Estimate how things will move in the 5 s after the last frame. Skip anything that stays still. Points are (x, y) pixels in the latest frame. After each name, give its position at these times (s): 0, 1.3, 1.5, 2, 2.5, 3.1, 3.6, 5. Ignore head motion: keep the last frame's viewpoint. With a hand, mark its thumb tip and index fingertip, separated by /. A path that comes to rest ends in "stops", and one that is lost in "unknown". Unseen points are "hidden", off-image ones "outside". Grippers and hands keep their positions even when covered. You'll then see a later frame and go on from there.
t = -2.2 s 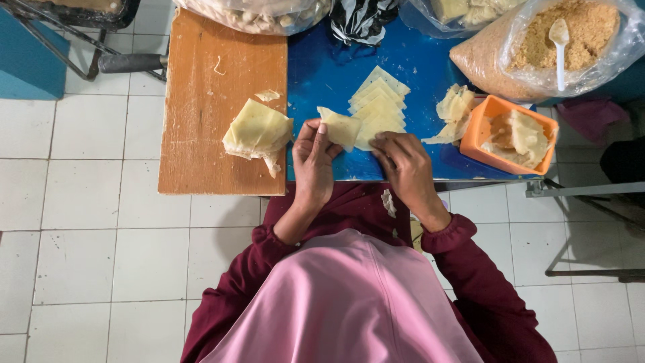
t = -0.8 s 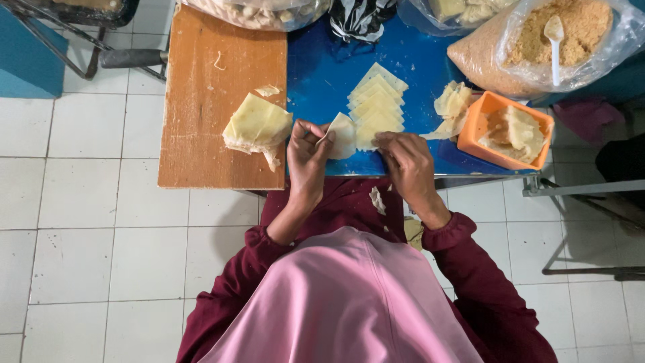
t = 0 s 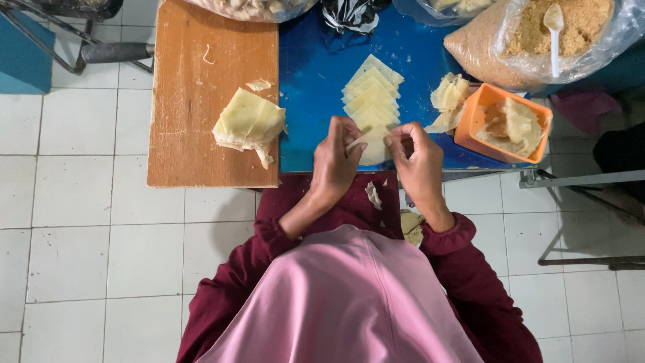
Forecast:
left hand: (361, 145)/(352, 128) (370, 163)/(367, 143) (369, 162)/(367, 143) (365, 161)/(363, 133) (366, 164)/(362, 138) (372, 155)/(361, 111) (374, 155)/(360, 112) (379, 137)/(359, 112)
right hand: (386, 138)/(395, 135) (464, 152)/(480, 144) (462, 148)/(479, 146) (410, 146)/(397, 125) (417, 140)/(385, 124) (410, 138)/(370, 118) (419, 118)/(393, 93) (415, 76)/(372, 58)

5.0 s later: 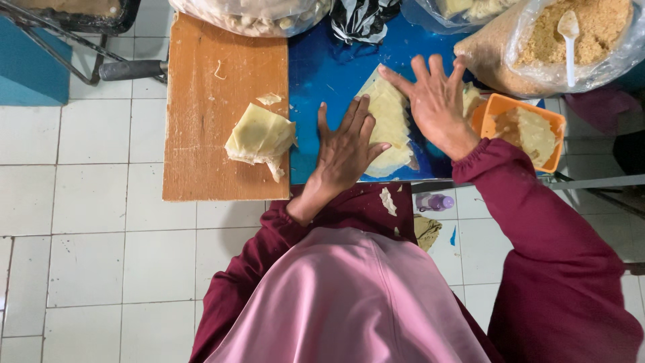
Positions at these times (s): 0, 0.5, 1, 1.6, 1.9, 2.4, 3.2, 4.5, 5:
white plastic spoon: (569, 44) (569, 44) (569, 44) (569, 44) (569, 44) (570, 48) (549, 73) (637, 40) (602, 48)
left hand: (389, 145)/(369, 121) (391, 143)/(370, 120) (391, 143)/(370, 119) (386, 145)/(367, 112) (382, 142)/(364, 112) (365, 142)/(364, 123) (364, 161)/(357, 155) (372, 176)/(374, 152) (370, 167)/(372, 151)
right hand: (424, 83)/(381, 66) (420, 79)/(382, 51) (424, 85)/(388, 62) (423, 117)/(389, 97) (483, 110)/(471, 101) (584, 73)/(588, 58) (559, 105)/(558, 90) (635, 75)/(631, 56) (413, 174)/(413, 164)

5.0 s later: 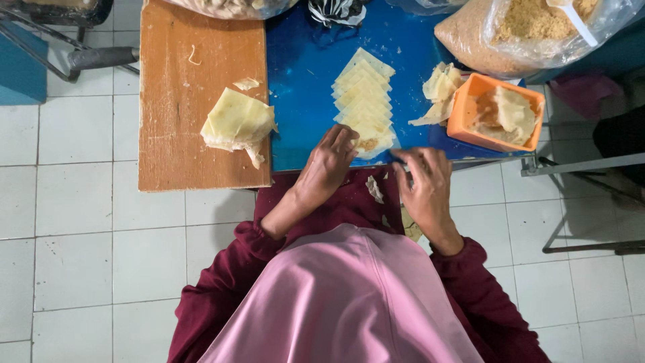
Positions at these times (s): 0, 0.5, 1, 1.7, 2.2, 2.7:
left hand: (355, 154)/(356, 137) (361, 169)/(358, 142) (363, 168)/(360, 140) (363, 169)/(359, 141) (364, 170)/(361, 142) (364, 164)/(360, 143)
right hand: (397, 160)/(398, 149) (392, 145)/(392, 139) (382, 154)/(378, 139) (385, 156)/(386, 137) (379, 148)/(373, 142) (375, 157)/(371, 141)

